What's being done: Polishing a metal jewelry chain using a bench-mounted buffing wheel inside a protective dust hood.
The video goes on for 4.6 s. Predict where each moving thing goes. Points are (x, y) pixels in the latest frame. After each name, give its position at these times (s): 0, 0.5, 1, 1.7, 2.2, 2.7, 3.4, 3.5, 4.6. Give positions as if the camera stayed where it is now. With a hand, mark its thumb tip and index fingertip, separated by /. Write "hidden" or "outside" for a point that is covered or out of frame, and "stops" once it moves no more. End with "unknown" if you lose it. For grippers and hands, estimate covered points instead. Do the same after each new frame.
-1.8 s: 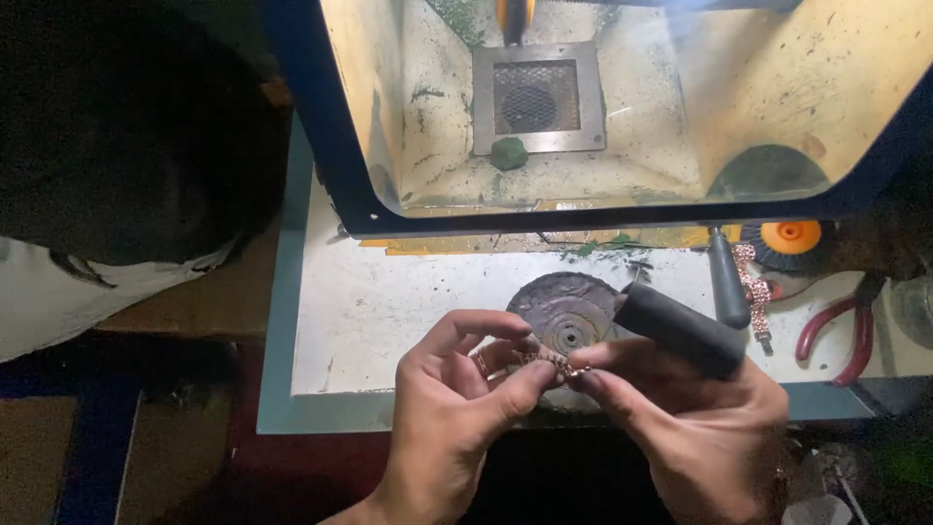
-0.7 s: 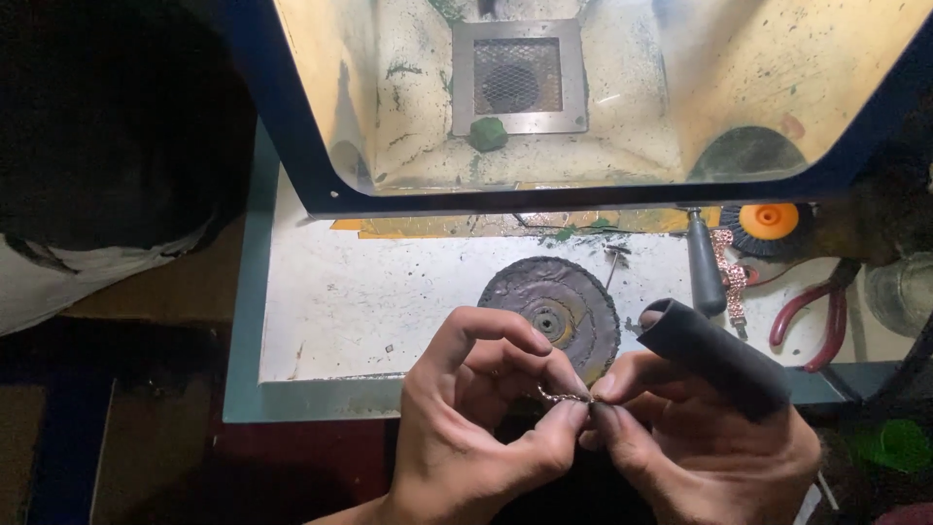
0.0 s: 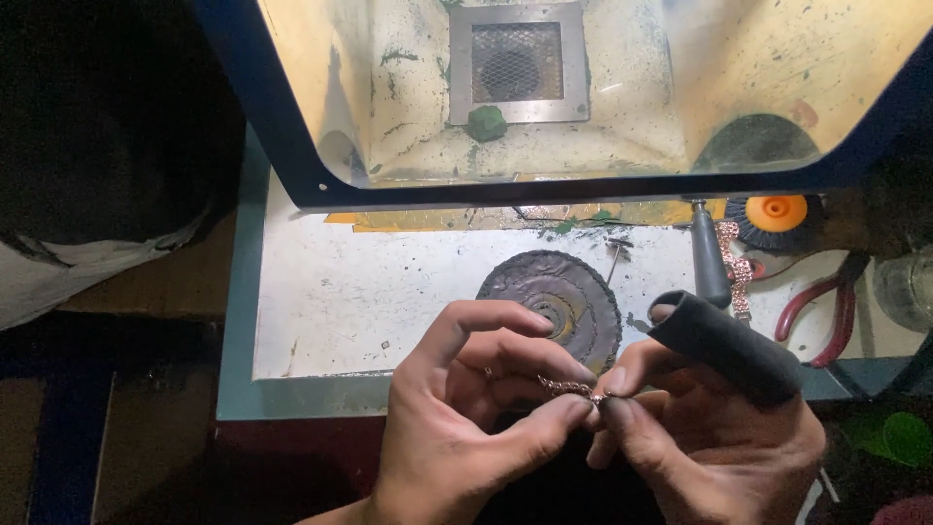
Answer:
rose-gold link chain bracelet: (586, 392) (585, 401) (572, 406) (561, 401) (568, 401) (567, 393) (571, 379) (573, 379) (565, 386)
left hand: (584, 409)/(547, 330) (576, 409)/(557, 332) (560, 408)/(560, 320) (548, 407)/(558, 326) (563, 398)/(561, 347) (571, 406)/(531, 288) (571, 395)/(487, 234) (569, 394)/(484, 233) (571, 395)/(526, 235)
right hand: (612, 405)/(663, 307) (600, 404)/(652, 304) (589, 416)/(642, 331) (589, 413)/(635, 309) (589, 411)/(624, 324) (606, 401)/(651, 304) (673, 436)/(626, 404) (612, 404)/(707, 339) (593, 402)/(597, 389)

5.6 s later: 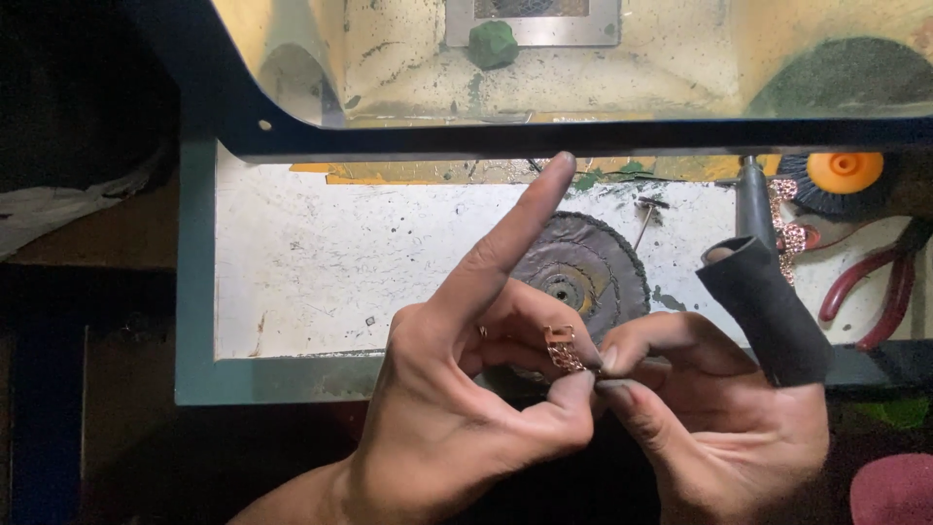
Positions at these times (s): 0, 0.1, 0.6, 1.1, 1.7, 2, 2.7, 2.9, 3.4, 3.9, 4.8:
rose-gold link chain bracelet: (577, 365) (576, 363) (544, 275) (529, 132) outside outside outside outside outside outside outside
left hand: (587, 380)/(550, 171) (583, 370)/(535, 159) (509, 257)/(500, 182) (495, 97)/(490, 59) outside outside outside outside outside outside outside
right hand: (616, 392)/(731, 253) (617, 399)/(728, 248) (586, 324)/(620, 199) (540, 173)/(540, 175) outside/(517, 10) outside outside outside outside outside outside

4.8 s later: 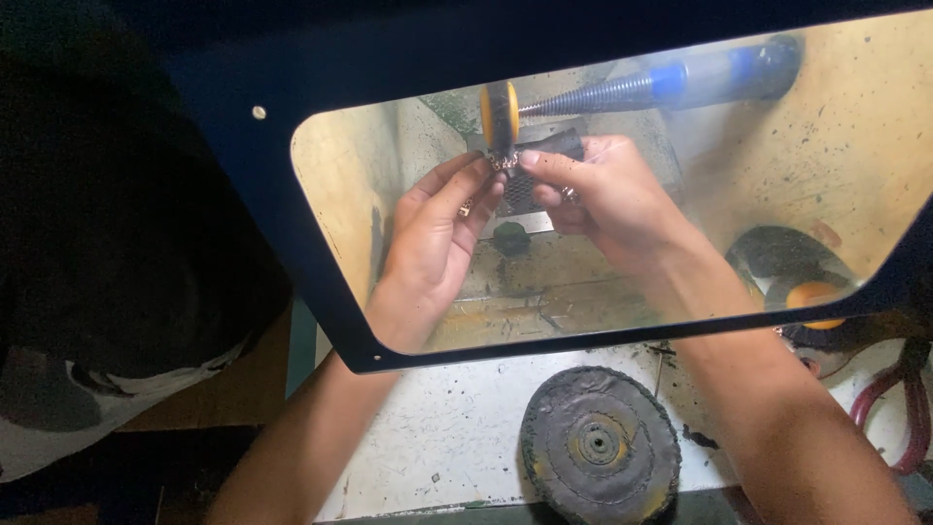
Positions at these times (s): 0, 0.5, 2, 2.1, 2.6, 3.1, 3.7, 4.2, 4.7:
rose-gold link chain bracelet: (506, 162) (514, 154) (497, 160) (494, 177) (514, 169) (511, 153) (517, 182) (514, 201) (501, 186)
left hand: (487, 165)/(482, 151) (474, 156)/(465, 144) (464, 163)/(455, 145) (461, 177)/(461, 156) (495, 181)/(485, 169) (476, 157)/(466, 147) (512, 198)/(497, 181) (532, 184)/(529, 179) (481, 181)/(479, 166)
right hand: (515, 155)/(531, 188) (526, 163)/(546, 177) (515, 168)/(520, 190) (519, 183)/(527, 206) (530, 157)/(543, 197) (522, 145)/(533, 187) (534, 156)/(548, 192) (521, 154)/(503, 178) (499, 198)/(516, 205)

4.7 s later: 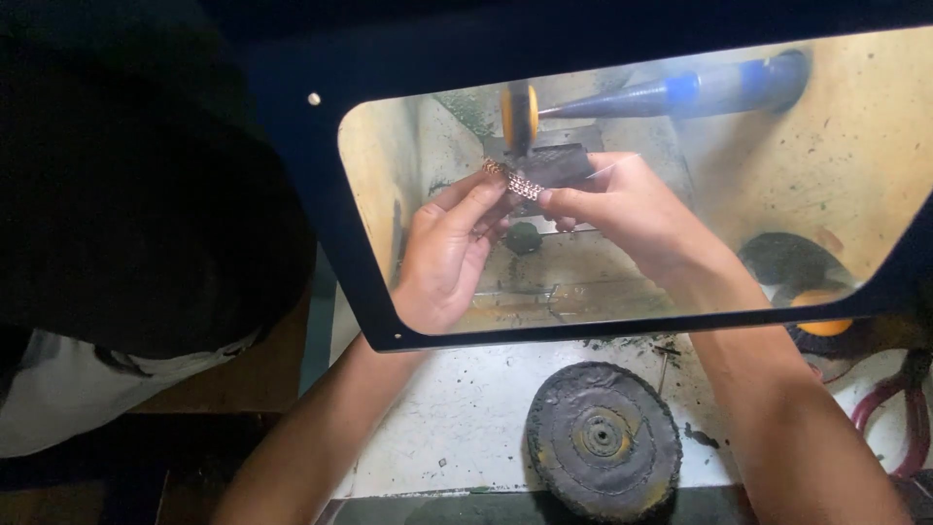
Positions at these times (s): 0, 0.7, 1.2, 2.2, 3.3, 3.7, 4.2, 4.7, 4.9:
rose-gold link chain bracelet: (522, 185) (536, 148) (508, 153) (536, 154) (526, 171) (503, 154) (516, 175) (523, 177) (515, 175)
left hand: (504, 180)/(501, 166) (499, 155)/(484, 137) (485, 158)/(469, 140) (499, 158)/(493, 146) (511, 170)/(497, 158) (489, 155)/(481, 144) (506, 173)/(499, 147) (504, 178)/(503, 170) (497, 176)/(495, 170)
right hand: (520, 196)/(535, 204) (545, 144)/(579, 174) (543, 159)/(565, 179) (553, 155)/(559, 173) (545, 171)/(542, 192) (530, 154)/(543, 167) (522, 179)/(539, 202) (546, 186)/(547, 204) (540, 176)/(546, 192)

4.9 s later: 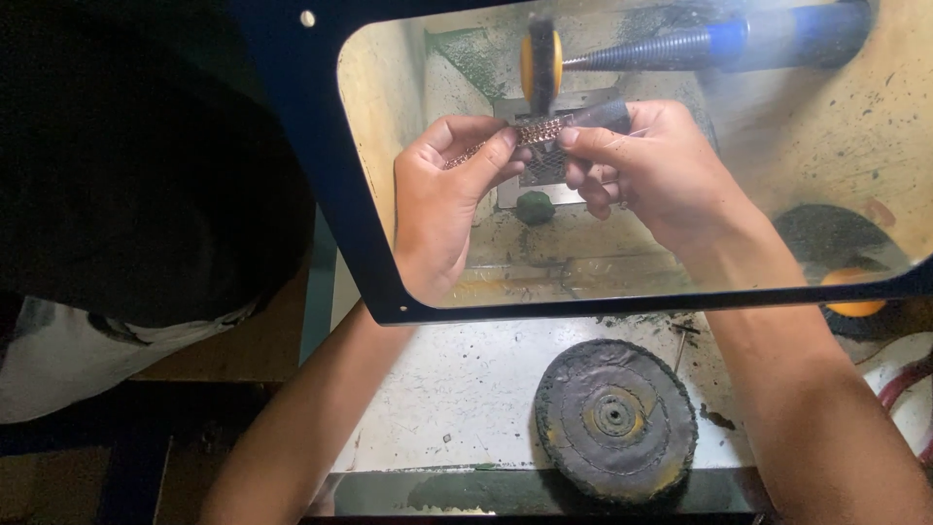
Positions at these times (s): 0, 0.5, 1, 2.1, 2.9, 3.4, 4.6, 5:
rose-gold link chain bracelet: (531, 134) (540, 133) (522, 109) (537, 151) (499, 166) (500, 179) (521, 190) (524, 163)
green polishing compound lump: (534, 209) (534, 209) (534, 209) (534, 209) (537, 208) (545, 133) (548, 211) (548, 211)
left hand: (512, 134)/(509, 128) (525, 138)/(516, 119) (509, 113)/(502, 101) (537, 157)/(538, 129) (529, 149)/(516, 133) (505, 140)/(512, 142) (522, 152)/(524, 146) (523, 144)/(526, 138)
right hand: (558, 136)/(564, 155) (558, 136)/(570, 152) (557, 111)/(584, 130) (564, 146)/(586, 182) (542, 227)/(552, 202) (523, 149)/(577, 95) (542, 175)/(550, 156) (507, 169)/(509, 158)

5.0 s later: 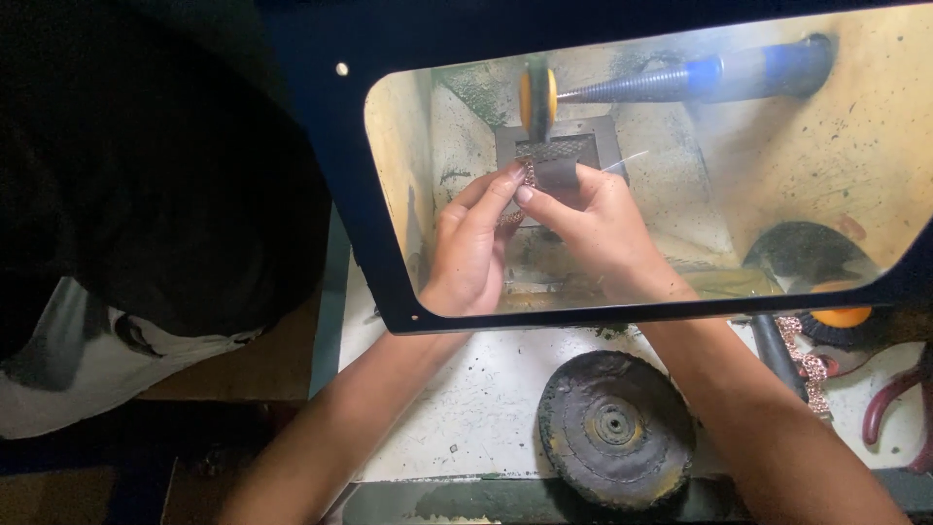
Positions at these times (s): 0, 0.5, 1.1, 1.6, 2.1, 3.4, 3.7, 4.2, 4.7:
rose-gold link chain bracelet: (525, 187) (535, 169) (552, 190) (550, 197) (546, 196) (556, 193) (551, 193) (529, 172) (524, 187)
left hand: (523, 170)/(526, 164) (524, 155)/(523, 148) (518, 139)/(525, 135) (518, 131)/(522, 125) (506, 138)/(519, 121) (507, 134)/(515, 124) (504, 135)/(511, 123) (503, 156)/(504, 140) (497, 152)/(498, 136)
right hand: (509, 192)/(511, 182) (526, 183)/(521, 188) (531, 153)/(524, 166) (521, 147)/(521, 165) (519, 150)/(520, 157) (524, 146)/(533, 172) (521, 147)/(528, 167) (524, 189)/(510, 185) (522, 229)/(515, 211)

